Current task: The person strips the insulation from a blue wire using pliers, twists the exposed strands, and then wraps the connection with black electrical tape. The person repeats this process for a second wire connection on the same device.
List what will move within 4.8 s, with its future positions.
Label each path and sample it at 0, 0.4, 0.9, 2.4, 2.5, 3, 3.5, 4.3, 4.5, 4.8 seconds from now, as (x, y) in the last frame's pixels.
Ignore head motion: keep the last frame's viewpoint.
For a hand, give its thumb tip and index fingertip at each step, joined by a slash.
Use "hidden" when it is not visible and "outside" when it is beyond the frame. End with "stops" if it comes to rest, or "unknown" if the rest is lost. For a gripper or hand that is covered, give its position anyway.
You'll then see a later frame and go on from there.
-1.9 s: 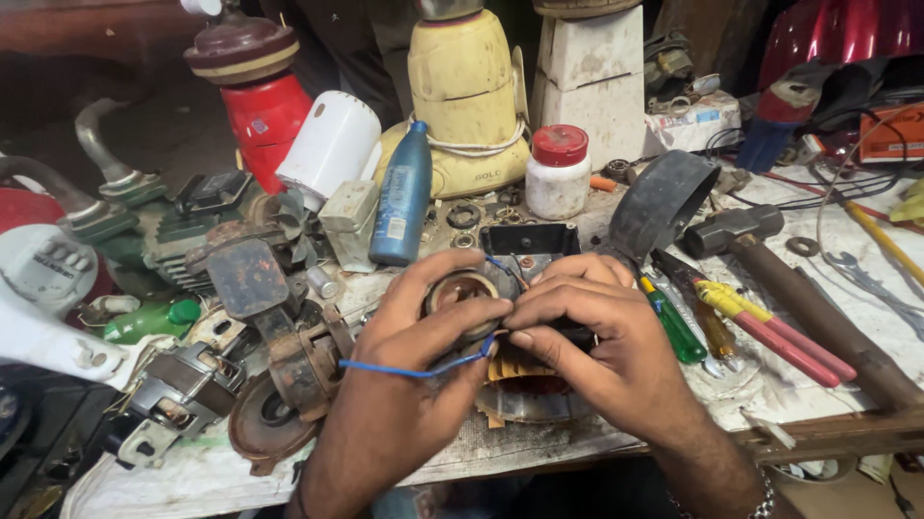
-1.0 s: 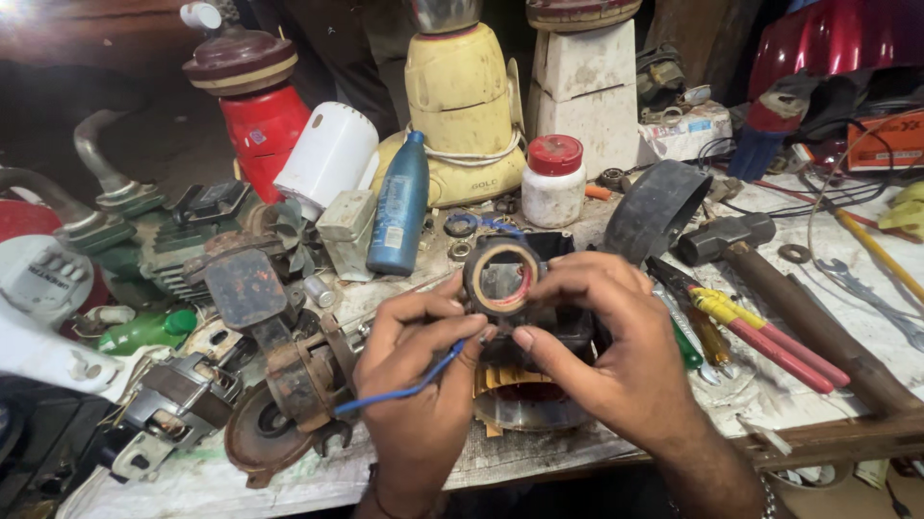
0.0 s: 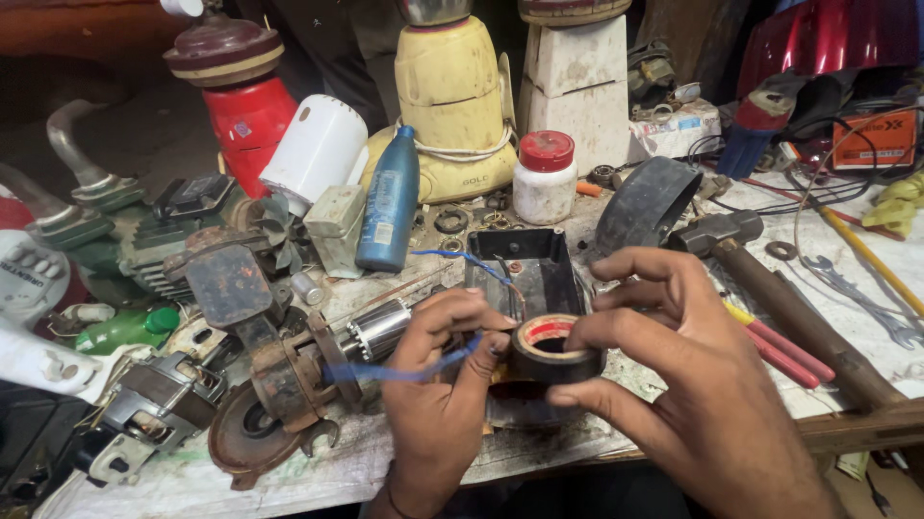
black electrical tape roll: (556, 347) (581, 381) (577, 383) (578, 359) (566, 378) (524, 300) (489, 308) (528, 368) (542, 336) (529, 291)
blue wire: (411, 375) (477, 417) (522, 395) (561, 295) (587, 313) (630, 327) (598, 338) (638, 297) (637, 352) (602, 303)
left hand: (502, 334)/(488, 312) (520, 341)/(524, 322) (517, 338)/(520, 319) (518, 332)/(516, 325) (519, 335)/(520, 320) (532, 351)/(529, 330) (521, 351)/(522, 329) (516, 353)/(528, 332) (525, 362)/(525, 339) (522, 346)/(517, 338)
right hand: (563, 407)/(567, 333) (578, 456)/(591, 399) (593, 457)/(582, 406) (568, 428)/(580, 382) (570, 459)/(562, 401) (559, 364)/(644, 288) (556, 352)/(532, 315) (537, 446)/(554, 373) (515, 409)/(620, 301) (632, 322)/(669, 263)

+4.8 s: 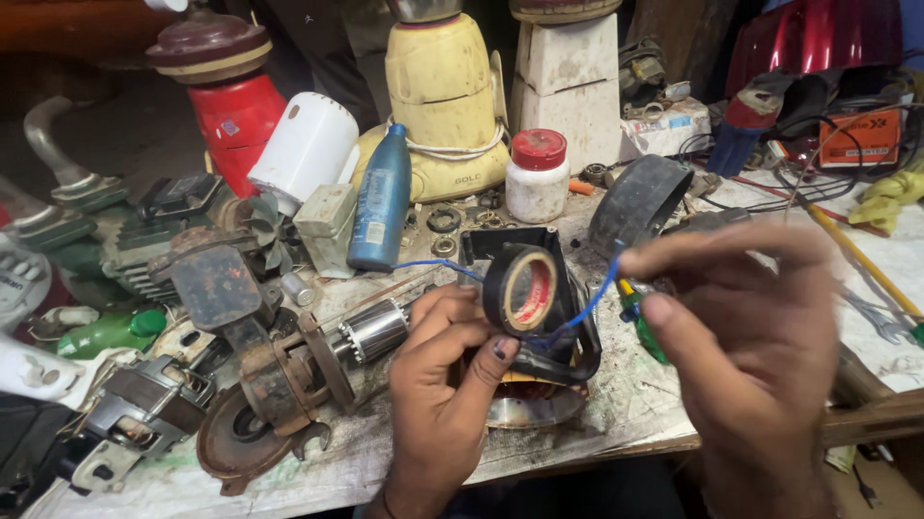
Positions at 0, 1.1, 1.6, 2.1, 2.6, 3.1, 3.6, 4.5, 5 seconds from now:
black electrical tape roll: (523, 290) (507, 328) (512, 307) (575, 352) (520, 351) (486, 321) (529, 292) (547, 395) (560, 408)
blue wire: (595, 301) (620, 279) (609, 325) (582, 285) (606, 304) (589, 301) (585, 302) (581, 320) (603, 340)
right hand: (625, 320)/(661, 261) (571, 416)/(565, 320) (554, 358)/(519, 314) (574, 415)/(581, 361) (520, 423)/(582, 303) (598, 300)/(639, 272) (539, 349)/(527, 301) (579, 464)/(546, 403) (588, 382)/(604, 258)

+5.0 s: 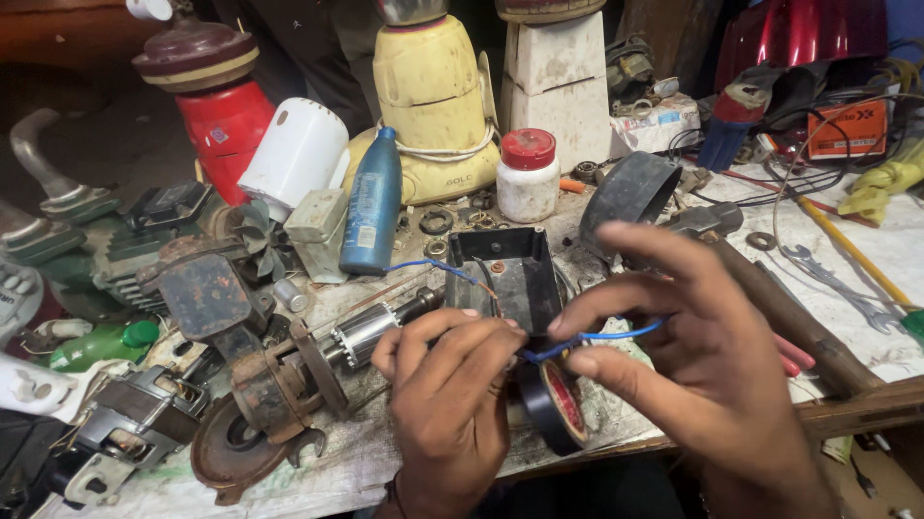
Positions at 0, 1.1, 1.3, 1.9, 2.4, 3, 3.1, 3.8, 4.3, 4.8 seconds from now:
black electrical tape roll: (554, 407) (557, 406) (548, 348) (540, 308) (557, 353) (525, 319) (529, 318) (535, 291) (559, 351) (529, 352)
blue wire: (595, 337) hidden hidden (575, 354) (592, 360) (665, 340) (672, 346) (602, 366) (568, 345) (603, 311)
left hand: (508, 353)/(517, 331) (518, 356)/(524, 332) (510, 364)/(520, 334) (514, 356)/(513, 335) (502, 344)/(502, 316) (528, 356)/(521, 336) (525, 354)/(518, 334) (510, 352)/(506, 340) (508, 339)/(511, 313) (522, 361)/(527, 335)
right hand: (579, 380)/(592, 256) (558, 381)/(562, 344) (556, 338)/(577, 332) (581, 378)/(549, 309) (556, 431)/(566, 368) (535, 406)/(537, 299) (543, 397)/(539, 305) (560, 350)/(546, 305) (564, 405)/(571, 364) (552, 415)/(610, 310)

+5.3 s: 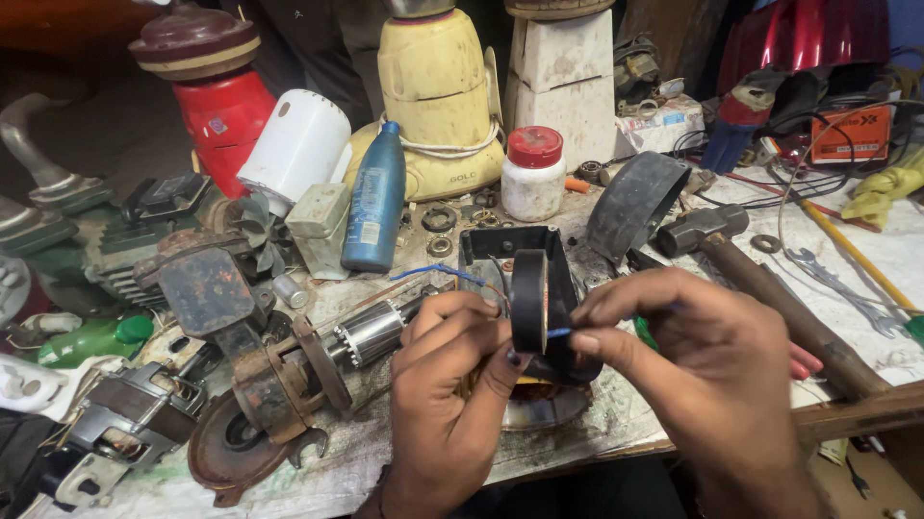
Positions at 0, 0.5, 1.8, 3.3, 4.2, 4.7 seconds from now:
black electrical tape roll: (530, 301) (526, 295) (559, 400) (530, 294) (527, 344) (508, 290)
blue wire: (560, 333) (615, 337) (582, 344) (613, 339) (628, 291) (594, 326)
left hand: (525, 345)/(522, 328) (518, 349)/(519, 344) (526, 349)/(536, 327) (535, 353)/(529, 341) (516, 367)/(526, 339) (518, 345)/(513, 333)
right hand: (585, 345)/(596, 317) (557, 363)/(547, 307) (576, 390)/(577, 305) (552, 391)/(549, 306) (579, 460)/(545, 331) (551, 358)/(532, 309)

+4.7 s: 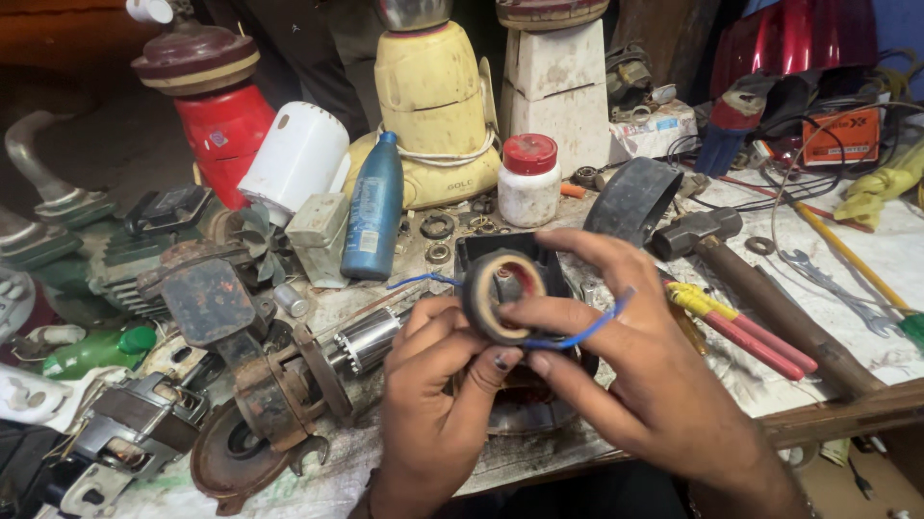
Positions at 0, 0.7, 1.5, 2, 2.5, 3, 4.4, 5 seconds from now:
black electrical tape roll: (504, 296) (533, 332) (519, 325) (552, 336) (573, 330) (592, 324) hidden hidden
blue wire: (589, 330) (555, 309) (524, 252) (544, 251) (472, 224) (474, 241) (519, 316) (376, 282)
left hand: (514, 350)/(510, 338) (496, 334)/(495, 297) (483, 286)/(482, 303) (484, 266)/(479, 290) (456, 289)/(472, 298) (456, 309)/(480, 302) (503, 342)/(511, 326) (468, 317)/(475, 307)
right hand: (547, 363)/(527, 314) (527, 390)/(542, 355) (505, 352)/(517, 308) (523, 434)/(526, 326) (560, 325)/(572, 313) (623, 228)/(574, 257) (523, 346)/(515, 316) (569, 271)/(565, 246)

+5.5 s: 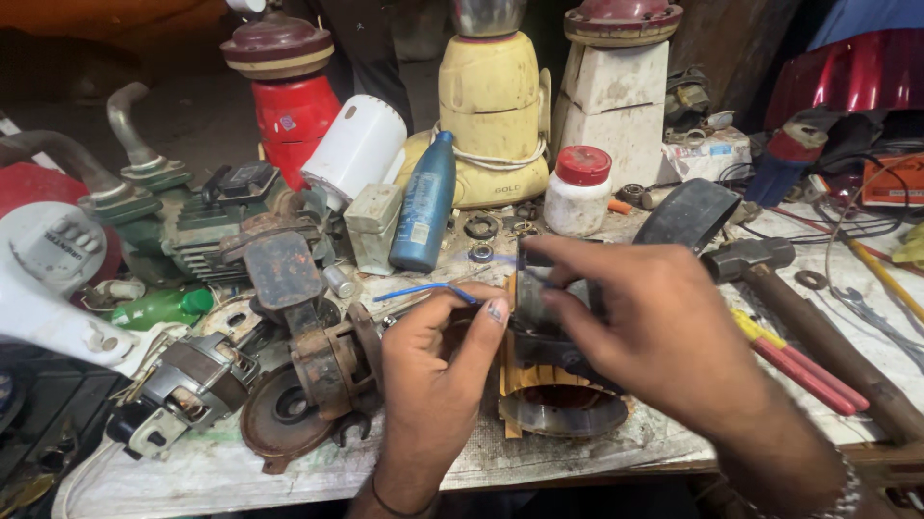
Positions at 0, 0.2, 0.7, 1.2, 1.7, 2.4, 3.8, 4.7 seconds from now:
black electrical tape roll: hidden (679, 390) (695, 399) (669, 376) (685, 369) (691, 367) hidden hidden
blue wire: (430, 287) (427, 284) (453, 253) stops
blue wire: (498, 261) (602, 262) (698, 265) (593, 267) (507, 269) stops
yellow motor housing with black terminal box: (563, 340) (563, 340) (563, 340) (571, 331) (570, 331) (594, 324) (572, 348) (571, 307)
left hand: (499, 310)/(507, 303) (496, 303)/(500, 319) (623, 383)/(603, 314) (595, 378)/(583, 325) (649, 399)/(525, 302) (653, 388)/(551, 273) (534, 418)/(558, 316) (524, 391)/(562, 309)
right hand: (555, 302)/(540, 241) (611, 319)/(599, 283) (665, 318)/(672, 297) (663, 279)/(654, 268) (667, 291)/(658, 248) (640, 285)/(613, 260) (639, 359)/(681, 312) (637, 335)/(639, 293)

